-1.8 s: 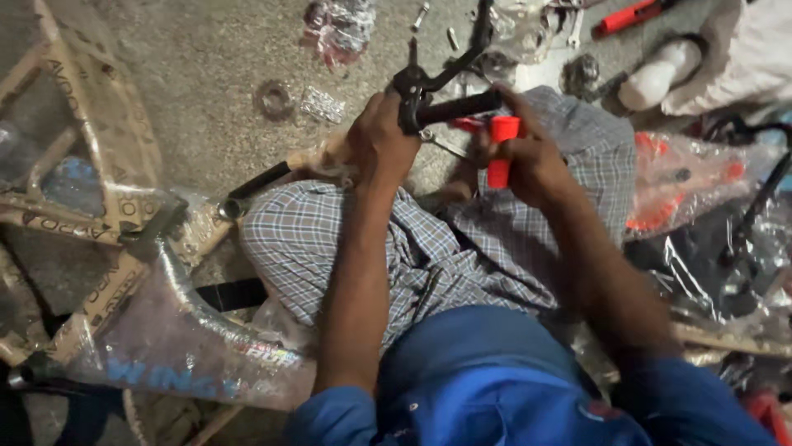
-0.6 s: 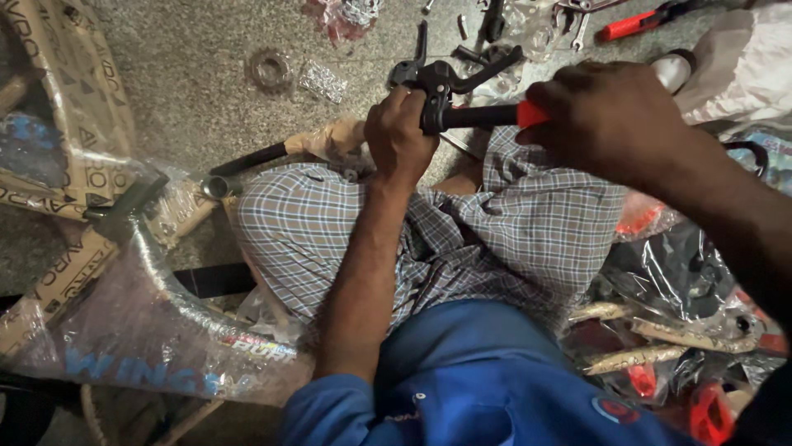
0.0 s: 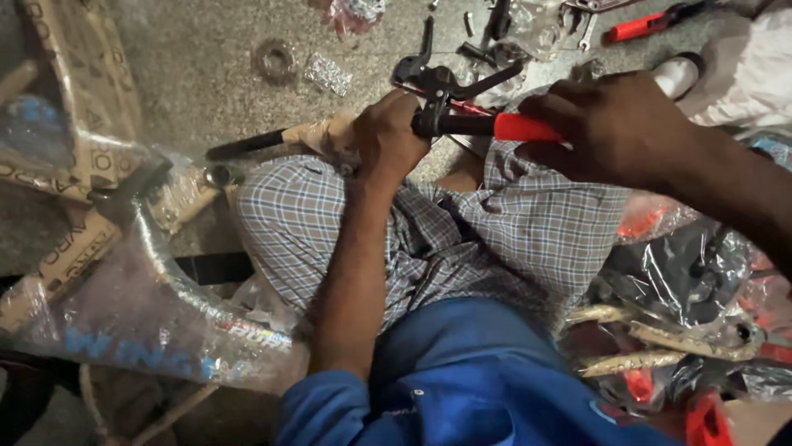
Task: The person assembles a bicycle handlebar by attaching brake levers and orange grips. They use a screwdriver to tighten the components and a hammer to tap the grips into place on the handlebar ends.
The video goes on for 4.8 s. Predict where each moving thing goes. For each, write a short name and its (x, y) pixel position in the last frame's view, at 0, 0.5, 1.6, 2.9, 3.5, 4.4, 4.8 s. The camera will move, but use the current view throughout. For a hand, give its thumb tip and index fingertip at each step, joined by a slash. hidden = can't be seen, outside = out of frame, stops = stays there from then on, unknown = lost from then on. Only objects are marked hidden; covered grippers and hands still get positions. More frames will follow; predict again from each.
paper-wrapped black handlebar: (340, 134) (329, 125) (330, 126) (375, 145) (405, 154) (399, 146) (401, 158)
orange rubber grip: (530, 128) (465, 119) (478, 120) (507, 67) (506, 62) (484, 41) (489, 47)
left hand: (422, 115)/(416, 116) (421, 111)/(411, 118) (421, 103)/(414, 105) (466, 108)/(424, 58) (469, 106)/(442, 25) (456, 85)/(430, 4) (461, 82)/(430, 9)
right hand: (526, 159)/(518, 108) (470, 148)/(460, 101) (479, 141)/(478, 97) (379, 177)/(371, 139) (375, 166)/(378, 132) (373, 167)/(365, 140) (375, 167)/(364, 149)

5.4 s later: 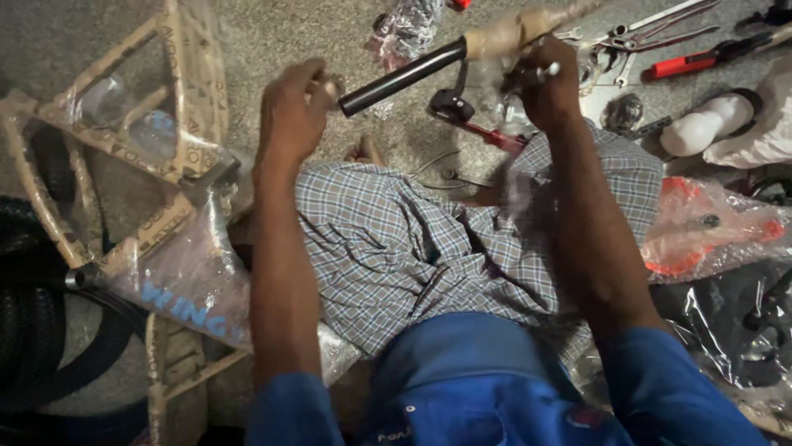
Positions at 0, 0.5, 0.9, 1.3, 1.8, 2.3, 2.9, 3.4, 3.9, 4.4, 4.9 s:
paper-wrapped black handlebar: (501, 37) (419, 133) (378, 146) (380, 129) (373, 144) (378, 153) stops
orange rubber grip: (466, 50) (397, 12) (331, 66) (337, 57) stops
black brake lever: (452, 102) (452, 102) (443, 99) (477, 79) (473, 98) (461, 102) (397, 74) (375, 48) (379, 47) (383, 51) (395, 53)
red screwdriver: (493, 138) (493, 138) (493, 138) (493, 138) (493, 138) (489, 138) (486, 139) (479, 133) (466, 130) (463, 137) (471, 130)
left hand: (333, 91)/(324, 54) (503, 255)/(478, 240) (475, 201)/(459, 197) (447, 179)/(436, 174) (408, 213)/(425, 172) (444, 171)/(444, 137) (412, 101)/(395, 87) (360, 70)/(364, 62) (360, 74)/(366, 73) (368, 77)/(374, 76) (386, 85)/(385, 78)
right hand: (528, 52)/(528, 73) (434, 115)/(419, 118) (456, 111)/(467, 103) (486, 107)/(489, 105) (469, 141)/(474, 118) (464, 133)/(470, 120) (508, 145)/(514, 140) (496, 134)/(501, 128) (496, 160)/(497, 141) (489, 159)/(489, 146) (515, 128)/(510, 121)

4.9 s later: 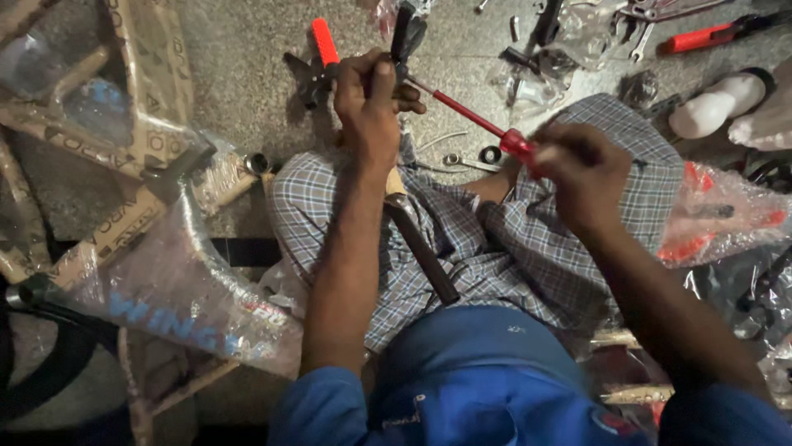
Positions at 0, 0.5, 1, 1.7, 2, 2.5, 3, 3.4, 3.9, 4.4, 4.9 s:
paper-wrapped black handlebar: (394, 182) (394, 182) (380, 157) (417, 121) (411, 110) (399, 86) (400, 83) (390, 74) (377, 67) (381, 82) (374, 106)
orange rubber grip: (324, 41) (324, 41) (329, 36) (303, 41) (312, 32) (301, 16) (294, 20) outside (275, 21) (265, 34) (260, 63)
black brake lever: (406, 35) (402, 43) (514, 111) (587, 93) (584, 100) (593, 119) (597, 157) (577, 144) (582, 76) (555, 66) (562, 61)
red screwdriver: (493, 129) (496, 106) stops
left hand: (385, 63)/(383, 52) (383, 64)/(376, 55) (463, 191)/(455, 163) (518, 139)/(521, 128) (509, 145)/(486, 132) (511, 122)/(493, 118) (508, 128)/(493, 98) (507, 121)/(490, 91) (499, 105)/(474, 78) (467, 96)/(466, 83) (465, 97)/(465, 88)
right hand: (552, 136)/(544, 123) (514, 127)/(523, 113) (485, 128)/(464, 125) (573, 123)/(549, 110) (575, 126)/(545, 116) (569, 150)/(549, 144) (553, 158)/(550, 155) (541, 151)/(540, 152) (552, 92)/(522, 106) (533, 72)/(499, 91) (553, 141)/(547, 73)

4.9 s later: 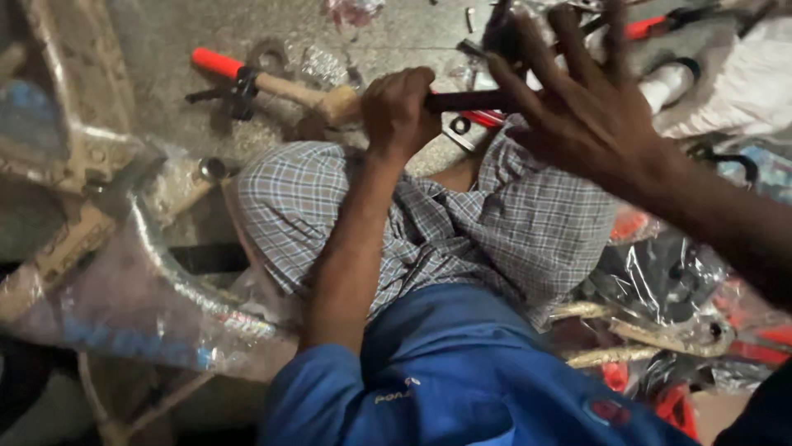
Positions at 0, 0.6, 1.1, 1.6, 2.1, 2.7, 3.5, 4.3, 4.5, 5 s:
paper-wrapped black handlebar: (344, 107) (351, 105) (347, 109) (353, 105) (347, 101) (341, 97) (341, 90) (353, 107) (354, 105) (348, 101)
orange rubber grip: (217, 62) (220, 59) (218, 62) (225, 62) (217, 74) (211, 68) (205, 51) (220, 69) (224, 63) (215, 56)
orange rubber grip: hidden hidden hidden hidden hidden hidden outside (575, 95) (560, 102) (491, 106)
black brake lever: (526, 62) hidden hidden (497, 65) (471, 87) (443, 110) (450, 101) (451, 131) stops
left hand: (431, 96)/(431, 87) (447, 105)/(433, 103) (447, 102)/(433, 104) (451, 97)/(437, 94) (443, 87)/(436, 91) (425, 78)/(424, 76) (427, 73)/(430, 60) (441, 95)/(429, 102) (439, 98)/(431, 103) (452, 91)/(430, 103)
right hand: (519, 138)/(513, 73) (501, 142)/(453, 83) (452, 140)/(444, 89) (441, 113)/(410, 55) (460, 102)/(449, 58) (476, 191)/(470, 177) outside (560, 116)/(555, 87) (546, 131)/(543, 94) (479, 133)/(481, 93)

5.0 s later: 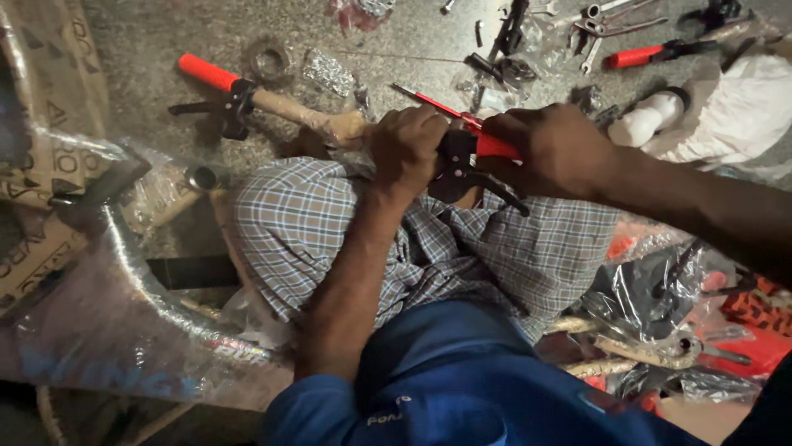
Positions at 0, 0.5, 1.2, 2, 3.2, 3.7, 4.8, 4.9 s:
paper-wrapped black handlebar: (350, 128) (348, 129) (348, 127) (362, 150) (425, 123) (430, 130) (434, 133) (433, 138)
orange rubber grip: (208, 72) (218, 69) (227, 59) (343, 40) (527, 164) (522, 165) hidden hidden
orange rubber grip: (499, 146) (495, 146) (492, 154) (425, 245) (298, 99) (299, 110) (303, 104) (304, 111)
black brake lever: (458, 167) (448, 164) (443, 164) (375, 221) (348, 61) (358, 67) (366, 71) (367, 75)
red screwdriver: (458, 115) (458, 115) (458, 115) (458, 115) (458, 115) (458, 115) (431, 100) (435, 88)
left hand: (458, 126)/(434, 136) (452, 120)/(429, 131) (421, 134)/(429, 123) (393, 241)/(381, 191) (379, 83)/(363, 71) (375, 83)/(369, 76) (392, 122)/(366, 65) (388, 125)/(367, 74)
right hand: (485, 173)/(489, 132) (481, 148)/(486, 163) (481, 167)/(476, 135) (465, 190)/(452, 197) (434, 132)/(417, 131) (451, 133)/(449, 130) (430, 108)/(453, 112) (437, 109)/(450, 102)

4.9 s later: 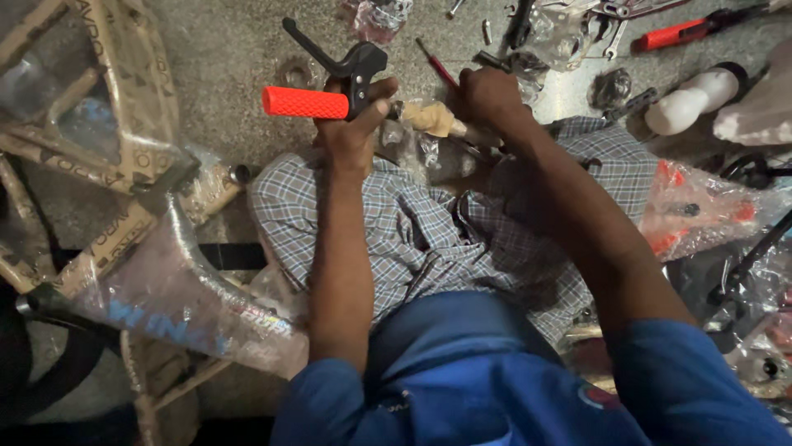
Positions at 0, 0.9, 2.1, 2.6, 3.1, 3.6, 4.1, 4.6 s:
paper-wrapped black handlebar: (427, 119) (431, 133) (415, 140) (434, 130) (440, 126) (444, 122) (445, 120) (446, 115)
orange rubber grip: (306, 103) (332, 146) (327, 129) (334, 125) (353, 118) (356, 118) (361, 121) (367, 111)
black brake lever: (359, 66) (374, 105) (364, 89) (373, 84) (390, 76) (391, 76) (395, 78) (400, 68)
red screwdriver: (448, 77) (441, 123) (410, 125) (460, 148) (460, 136) (471, 102) stops
left hand: (382, 110)/(360, 65) (395, 128)/(381, 117) (400, 113)/(385, 95) (403, 102)/(375, 100) (419, 93)/(397, 102) (420, 95)/(391, 99) (424, 97)/(401, 99) (430, 93)/(394, 85)
right hand: (452, 96)/(466, 90) (480, 133)/(491, 91) (437, 155)/(435, 122) (527, 172)/(503, 143) (560, 163)/(490, 135) (532, 124)/(504, 84) (531, 127)/(523, 77) (540, 138)/(500, 116)

